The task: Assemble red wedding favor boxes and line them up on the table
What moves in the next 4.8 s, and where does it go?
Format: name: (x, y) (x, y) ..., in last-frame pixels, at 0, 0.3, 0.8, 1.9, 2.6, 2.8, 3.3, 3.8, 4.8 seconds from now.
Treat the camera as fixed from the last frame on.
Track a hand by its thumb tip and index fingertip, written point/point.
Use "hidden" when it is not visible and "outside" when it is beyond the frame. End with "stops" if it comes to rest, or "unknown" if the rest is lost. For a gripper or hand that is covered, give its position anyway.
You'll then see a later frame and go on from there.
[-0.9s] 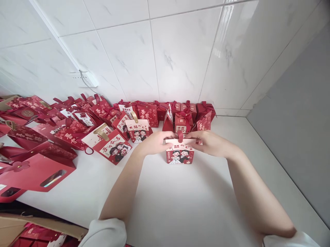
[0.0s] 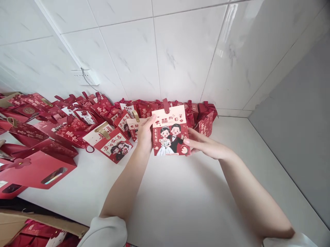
red and cream favor box with bride and groom cartoon: (171, 131) (182, 120) (185, 125) (183, 120) (182, 116) (183, 119) (184, 113) (178, 117) (169, 146)
left hand: (156, 116)/(158, 119) (165, 115)/(164, 108) (187, 139)/(185, 128) (189, 140)/(181, 116) (179, 128)/(170, 110) (176, 126)/(176, 113) (167, 121)/(171, 121) (158, 116)/(165, 114) (162, 152)/(160, 147)
right hand: (183, 140)/(177, 130) (194, 120)/(184, 122) (197, 119)/(184, 123) (189, 132)/(187, 115) (187, 131)/(196, 143) (196, 127)/(200, 140) (195, 126)/(199, 137) (187, 130)/(191, 136) (180, 155)/(176, 153)

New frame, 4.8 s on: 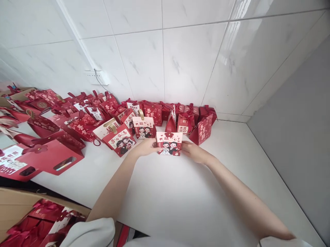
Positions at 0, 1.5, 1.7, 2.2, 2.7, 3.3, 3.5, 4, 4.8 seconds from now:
red and cream favor box with bride and groom cartoon: (169, 143) (173, 143) (173, 144) (172, 151) (173, 151) (171, 144) (170, 145) (174, 147) (173, 149)
left hand: (163, 148)/(161, 144) (164, 145)/(167, 147) (164, 146)/(163, 149) (169, 157)/(166, 142) (170, 156)/(166, 139) (161, 148)/(148, 132) (163, 149)/(160, 136) (164, 148)/(168, 144) (173, 164)/(166, 138)
right hand: (179, 151)/(176, 150) (187, 146)/(185, 152) (190, 145)/(183, 147) (179, 156)/(180, 143) (181, 154)/(179, 145) (185, 151)/(192, 143) (184, 151)/(189, 138) (186, 149)/(183, 144) (183, 151)/(181, 152)

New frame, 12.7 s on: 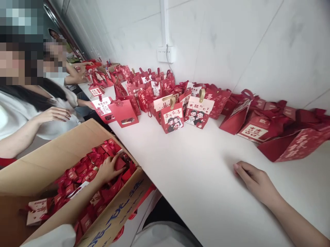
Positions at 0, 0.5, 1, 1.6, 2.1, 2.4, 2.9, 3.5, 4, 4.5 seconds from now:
red and cream favor box with bride and groom cartoon: (121, 164) (129, 160) stops
red floral favor box with gold characters: (294, 145) (294, 145) (300, 139) (257, 151) (238, 150) (237, 148) (234, 149) (246, 149) (246, 147) (244, 145)
right hand: (234, 167)/(241, 178) (235, 161)/(239, 171) outside/(326, 113) (304, 139)/(293, 143) (275, 143)/(254, 138) (270, 140)/(254, 136) (263, 140)/(254, 140) (272, 127)/(274, 136) (272, 125)/(268, 130) (270, 127)/(266, 127)

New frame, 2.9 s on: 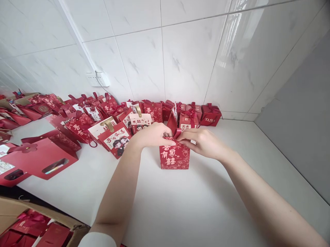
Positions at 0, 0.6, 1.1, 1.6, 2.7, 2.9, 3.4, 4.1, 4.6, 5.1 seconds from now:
red floral favor box with gold characters: (175, 154) (182, 150) (182, 149) (181, 147) (182, 150) stops
left hand: (173, 142)/(167, 144) (184, 137)/(178, 140) (183, 131)/(178, 138) (181, 129)/(179, 134) (179, 136)/(180, 139) (178, 139)/(180, 142) (181, 139)/(178, 141) (178, 137)/(176, 141) stops
right hand: (183, 141)/(179, 143) (184, 130)/(189, 135) (184, 128)/(185, 132) (184, 129)/(185, 129) (186, 137)/(189, 140) (186, 139)/(189, 142) (187, 139)/(186, 141) (186, 139)/(185, 140) (186, 138)/(185, 141) (186, 138)/(182, 139)

